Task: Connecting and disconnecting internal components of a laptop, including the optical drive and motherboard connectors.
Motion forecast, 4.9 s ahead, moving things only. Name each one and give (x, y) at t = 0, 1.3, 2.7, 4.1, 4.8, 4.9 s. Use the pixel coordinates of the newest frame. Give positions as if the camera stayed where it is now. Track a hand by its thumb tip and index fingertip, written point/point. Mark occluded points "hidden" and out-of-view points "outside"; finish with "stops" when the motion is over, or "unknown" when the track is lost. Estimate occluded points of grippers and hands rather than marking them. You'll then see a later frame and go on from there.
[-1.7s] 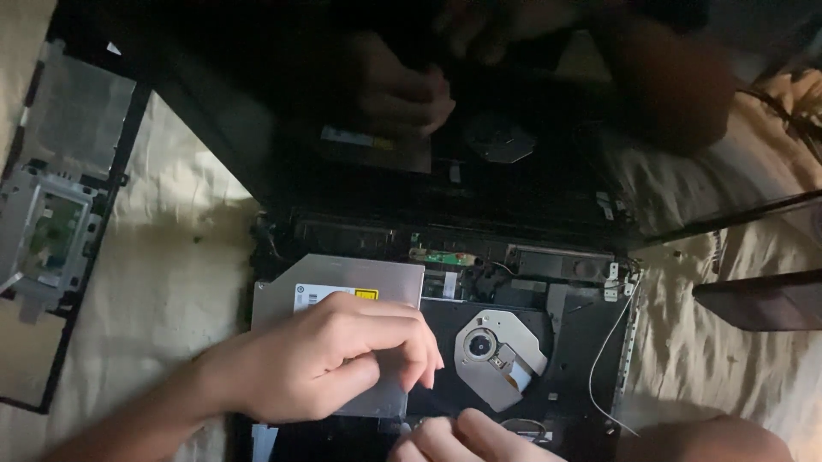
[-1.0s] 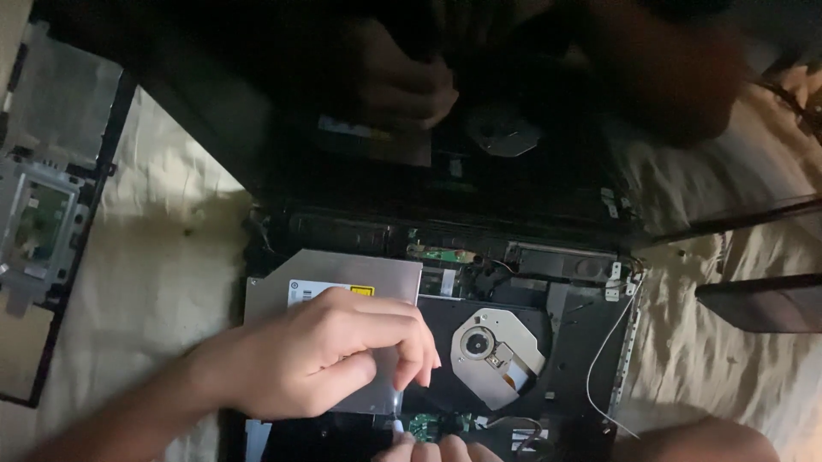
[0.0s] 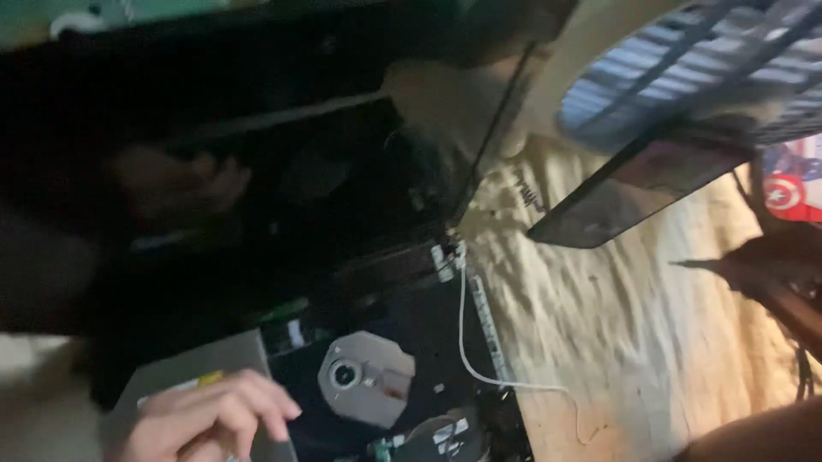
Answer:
white precision screwdriver: hidden (734, 232) (759, 304) (690, 335) stops
silver optical drive with open black tray: (267, 400) (294, 393) (344, 362) stops
left hand: (260, 419)/(242, 458) (419, 436)/(407, 348) (461, 399)/(450, 321) (654, 346)/(632, 345) (645, 339)/(620, 343) (640, 338)/(617, 342)

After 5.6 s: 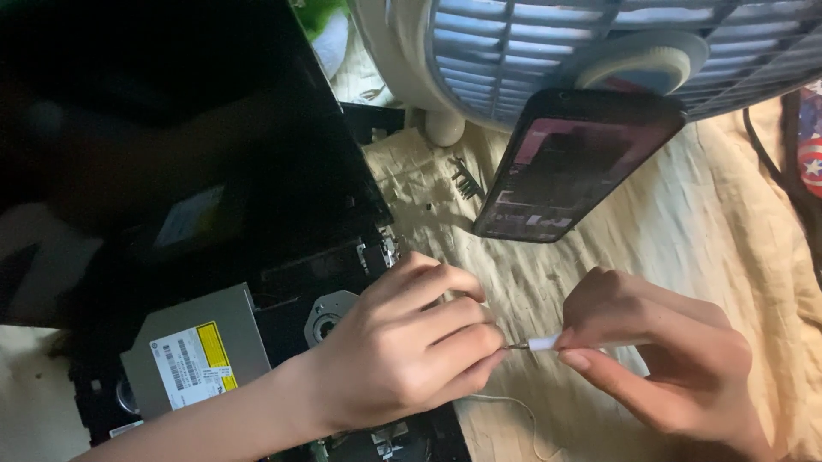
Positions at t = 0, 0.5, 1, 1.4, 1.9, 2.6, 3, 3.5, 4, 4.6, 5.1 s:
white precision screwdriver: (582, 340) (581, 340) (577, 343) (579, 343) (570, 316) (470, 304) (31, 371) (15, 357) (36, 361) (37, 364) (28, 375)
left hand: (504, 341)/(483, 346) (499, 339)/(478, 347) (500, 351)/(482, 350) (513, 351)/(492, 332) (266, 326)/(270, 301) (58, 365)/(61, 372) (67, 387)/(68, 374) (95, 379)/(71, 373) (101, 376)/(74, 369) (102, 377)/(77, 366) (93, 379)/(68, 369)
right hand: (563, 354)/(565, 341) (552, 349)/(559, 341) (547, 353)/(559, 343) (550, 353)/(559, 341) (550, 324)/(563, 315) (451, 311)/(459, 313) (40, 408)/(32, 386) outside/(26, 359) (33, 387)/(33, 363) (30, 392)/(41, 366) (21, 404)/(39, 369)

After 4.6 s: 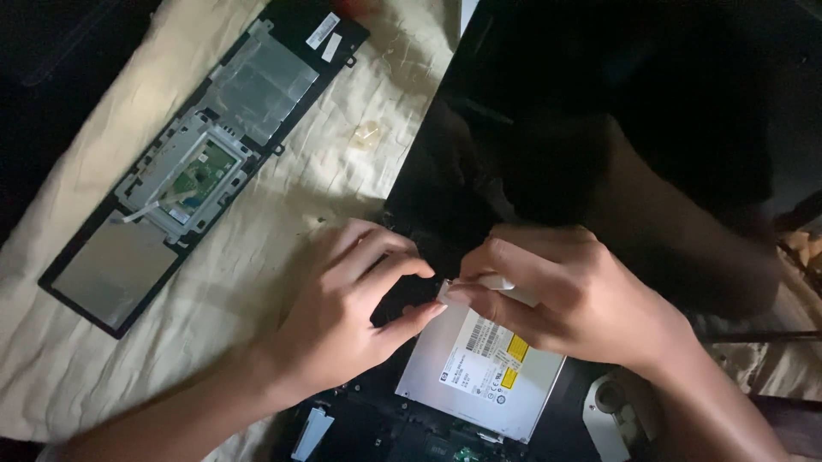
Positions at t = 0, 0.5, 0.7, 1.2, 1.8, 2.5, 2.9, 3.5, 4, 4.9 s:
white precision screwdriver: (483, 284) (473, 288) (463, 294) (453, 294) (478, 287) (461, 290) (465, 280) (474, 288) (472, 291) (469, 293)
left hand: (438, 302)/(425, 275) (438, 300)/(425, 275) (442, 301)/(432, 270) (469, 308)/(459, 281) (469, 336)/(468, 278) (457, 333)/(484, 305) (420, 277)/(413, 289) (458, 303)/(513, 261) (462, 310)/(500, 276) (466, 324)/(511, 270)
right hand: (458, 300)/(471, 282) (440, 303)/(489, 292) (416, 311)/(508, 307) (428, 330)/(477, 296) (442, 292)/(519, 324) (433, 298)/(487, 294) (461, 330)/(440, 280) (456, 308)/(477, 271) (432, 304)/(494, 296) (440, 302)/(497, 306)

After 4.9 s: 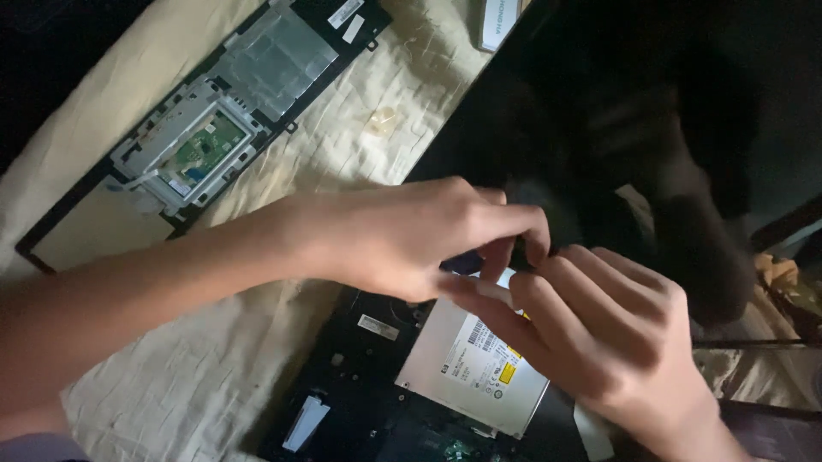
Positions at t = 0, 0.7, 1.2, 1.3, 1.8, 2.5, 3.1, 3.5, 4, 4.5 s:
white precision screwdriver: (491, 290) (486, 291) (490, 292) (487, 289) (480, 283) (487, 292) (496, 294) (497, 291) (505, 293) (579, 384)
left hand: (484, 321)/(533, 270) (469, 304)/(517, 277) (466, 300)/(518, 278) (473, 312)/(516, 281) (461, 284)/(498, 276) (450, 274)/(486, 292) (478, 305)/(497, 293) (467, 297)/(493, 292) (467, 312)/(491, 292) (480, 339)/(514, 293)
right hand: (462, 297)/(521, 303) (501, 311)/(482, 292) (511, 306)/(482, 284) (516, 305)/(487, 291) (476, 288)/(493, 280) (466, 285)/(507, 314) (520, 304)/(515, 291) (494, 301)/(522, 295) (488, 289)/(537, 315) (566, 388)/(593, 394)

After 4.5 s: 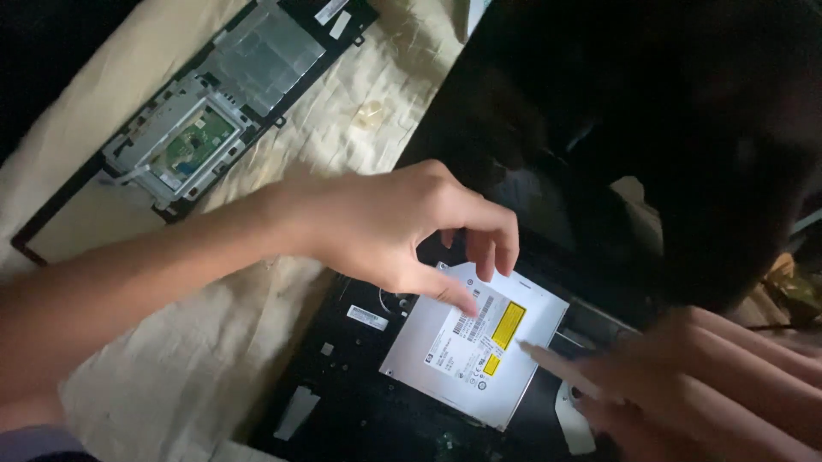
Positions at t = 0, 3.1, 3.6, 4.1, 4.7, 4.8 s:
white precision screwdriver: (563, 368) (523, 357) (521, 323) (544, 320) hidden hidden
left hand: (460, 322)/(493, 276) (497, 343)/(508, 330) (499, 317)/(507, 302) (502, 306)/(516, 290) (516, 327)/(519, 310) (514, 328)/(518, 309)

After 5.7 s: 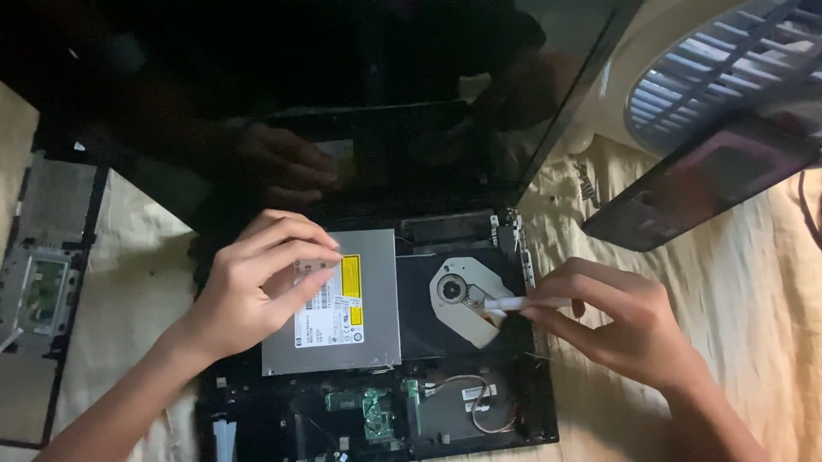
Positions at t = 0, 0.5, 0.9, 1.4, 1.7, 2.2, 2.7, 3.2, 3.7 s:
right hand: (526, 314)/(535, 304) (517, 339)/(525, 315) (505, 331)/(505, 310) (507, 328)/(505, 309) (505, 324)/(505, 309) stops

